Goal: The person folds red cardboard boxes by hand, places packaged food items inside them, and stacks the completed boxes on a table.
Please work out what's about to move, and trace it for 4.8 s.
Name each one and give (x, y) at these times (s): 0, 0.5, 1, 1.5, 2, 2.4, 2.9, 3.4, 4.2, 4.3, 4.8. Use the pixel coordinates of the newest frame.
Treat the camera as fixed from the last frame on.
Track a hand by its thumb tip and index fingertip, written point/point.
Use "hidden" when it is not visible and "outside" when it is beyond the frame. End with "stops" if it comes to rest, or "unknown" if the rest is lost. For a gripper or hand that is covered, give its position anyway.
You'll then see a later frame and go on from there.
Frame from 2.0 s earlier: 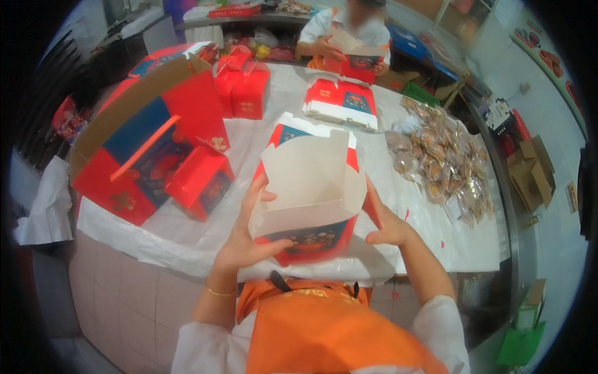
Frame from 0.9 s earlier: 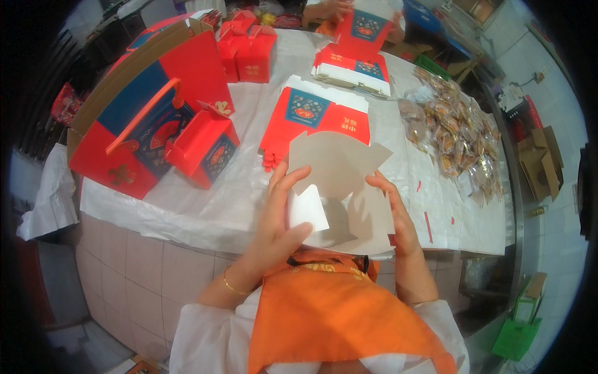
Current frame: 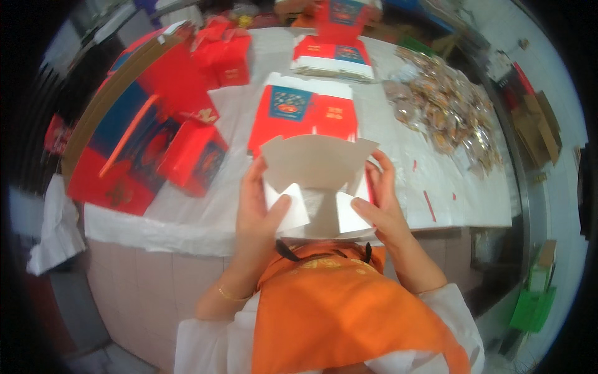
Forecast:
red cardboard gift box: (318, 190) (329, 197) (327, 196) (320, 191) (323, 193) (324, 189) (329, 187) (320, 205) (329, 205) (330, 202) (335, 200)
left hand: (287, 201)/(262, 157) (290, 241)/(267, 190) (312, 244)/(281, 199) (295, 210)/(280, 186) (301, 209)/(288, 172) (292, 192)/(282, 169) (286, 205)/(280, 184) (292, 207)/(268, 189) (301, 185)/(312, 156) (297, 183)/(307, 158) (296, 186)/(304, 162)
right hand: (353, 203)/(369, 150) (370, 215)/(389, 152) (356, 225)/(372, 205) (358, 206)/(362, 192) (352, 197)/(355, 178) (354, 193)/(352, 169) (375, 159)/(361, 123) (346, 196)/(302, 195) (346, 197)/(317, 186) (349, 191)/(320, 181) (403, 187)/(393, 133)

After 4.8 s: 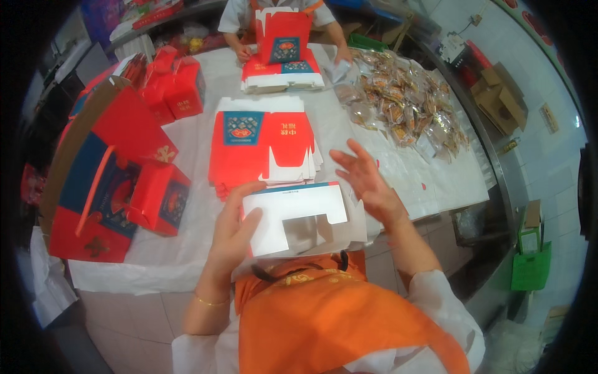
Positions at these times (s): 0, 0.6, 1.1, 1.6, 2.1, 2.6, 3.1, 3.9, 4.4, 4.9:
red cardboard gift box: (299, 220) (294, 227) (296, 236) (296, 227) (293, 228) (291, 227) (291, 226) (306, 151) (265, 184) (281, 206)
left hand: (258, 213)/(262, 188) (252, 228)/(260, 229) (278, 262)/(268, 238) (278, 247)/(272, 231) (298, 273)/(280, 238) (297, 276)/(278, 239) (296, 284)/(276, 238) (291, 266)/(282, 233) (254, 225)/(241, 205) (275, 245)/(237, 198)
right hand: (363, 196)/(347, 141) (322, 214)/(328, 207) (342, 274)/(324, 224) (322, 241)/(319, 216) (318, 265)/(314, 231) (316, 266)/(313, 232) (321, 268)/(315, 238) (358, 193)/(345, 170) (311, 227)/(312, 194) (310, 238)/(315, 172)

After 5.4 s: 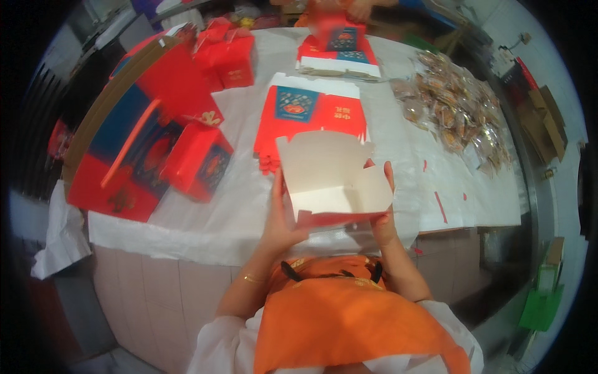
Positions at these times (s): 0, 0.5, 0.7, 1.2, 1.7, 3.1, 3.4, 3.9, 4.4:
red cardboard gift box: (332, 184) (327, 184) (312, 192) (294, 209) (280, 200) (324, 175) (325, 174) (327, 176) (332, 175)
clear-wrapped mooncake packets: (414, 110) (414, 110) (414, 110) (414, 110) (406, 122) (411, 151) (411, 156) (410, 156) (402, 112)
left hand: (315, 230)/(280, 168) (310, 225)/(280, 182) (289, 225)/(284, 211) (275, 233)/(257, 200) (263, 221)/(231, 189) (310, 219)/(256, 155) (311, 218)/(269, 143) (315, 200)/(279, 140) (312, 202)/(303, 162)
right hand: (381, 220)/(381, 162) (359, 214)/(364, 163) (341, 221)/(357, 166) (402, 129)/(412, 109) (400, 133)/(400, 120) (404, 157)/(412, 141) (405, 164)/(417, 149) (405, 167)/(420, 142) (404, 142)/(425, 77)

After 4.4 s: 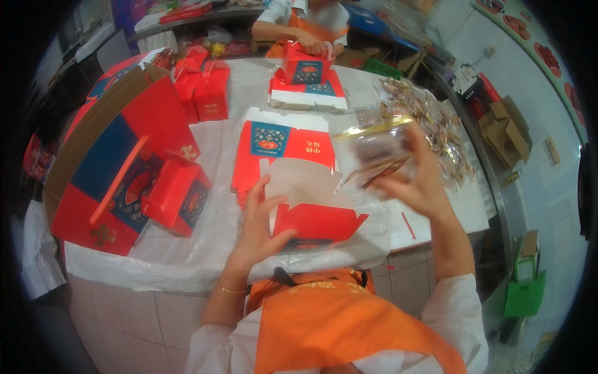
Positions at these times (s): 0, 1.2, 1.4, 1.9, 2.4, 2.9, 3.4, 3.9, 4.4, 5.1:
red cardboard gift box: (311, 208) (308, 211) (310, 214) (302, 221) (302, 217) (305, 219) (309, 214) stops
clear-wrapped mooncake packets: (376, 152) (305, 213) stops
left hand: (294, 232)/(284, 197) (297, 248)/(279, 199) (293, 251)/(279, 204) (288, 242)/(285, 210) (291, 242)/(287, 216) (281, 235)/(274, 204) (282, 226)/(267, 196) (288, 227)/(268, 195) (289, 242)/(288, 210) (264, 238)/(273, 214)
right hand: (376, 177)/(396, 118) (370, 227)/(353, 200) (370, 218)/(352, 197) (334, 224)/(344, 189) (323, 218)/(329, 189) (329, 214)/(324, 193) (338, 207)/(338, 182) (332, 229)/(339, 196) (326, 252)/(326, 225) (351, 243)/(337, 223)

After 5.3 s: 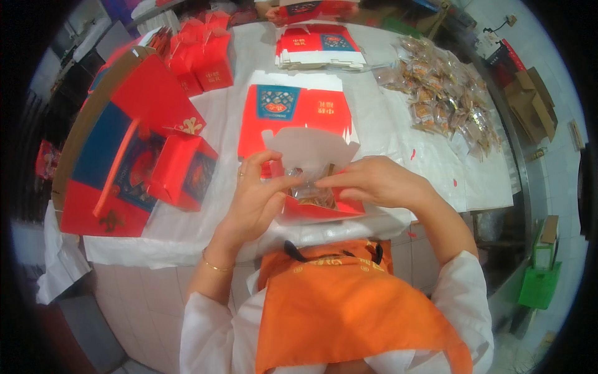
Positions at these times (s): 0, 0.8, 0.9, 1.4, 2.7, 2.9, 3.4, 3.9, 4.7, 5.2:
red cardboard gift box: (316, 182) (319, 177) (319, 177) (318, 193) (316, 195) (311, 195) (311, 195) (319, 193) (324, 199) (317, 198)
left hand: (276, 200)/(286, 182) (285, 186)/(270, 184) (284, 187)/(271, 183) (298, 199)/(278, 198) (290, 193)/(291, 174) (289, 195)/(277, 162) (279, 205)/(270, 175) (280, 189)/(280, 183) (308, 187)/(310, 177) (306, 192)/(303, 186)
right hand: (349, 201)/(332, 188) (376, 156)/(362, 133) (364, 153)/(358, 121) (333, 197)/(328, 166) (313, 192)/(309, 187) (312, 193)/(308, 189) (309, 198)/(304, 192) (335, 189)/(338, 176) (340, 180)/(336, 179) (339, 185)/(333, 184)

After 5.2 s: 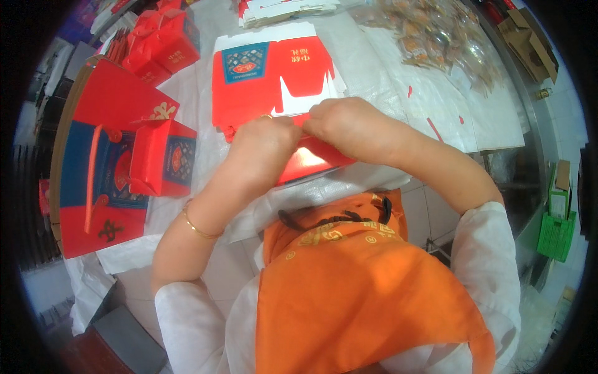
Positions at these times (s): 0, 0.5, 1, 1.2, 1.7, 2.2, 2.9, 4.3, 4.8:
red cardboard gift box: (304, 152) (314, 142) (307, 143) (305, 147) (305, 145) (305, 143) (290, 150) (282, 153) (288, 151)
left hand: (290, 148)/(286, 142) (299, 143)/(293, 141) (326, 139)/(328, 130) (326, 140)/(329, 130) (329, 135)/(333, 129) (324, 132)/(319, 125) (272, 171)/(245, 153) (292, 166)/(269, 143) (297, 165)/(273, 141)
right hand: (326, 134)/(319, 133) (370, 118)/(355, 90) (361, 141)/(351, 111) (357, 144)/(349, 114) (353, 142)/(343, 114) (348, 132)/(345, 122) (309, 143)/(297, 125) (304, 143)/(288, 141) (310, 140)/(298, 138)

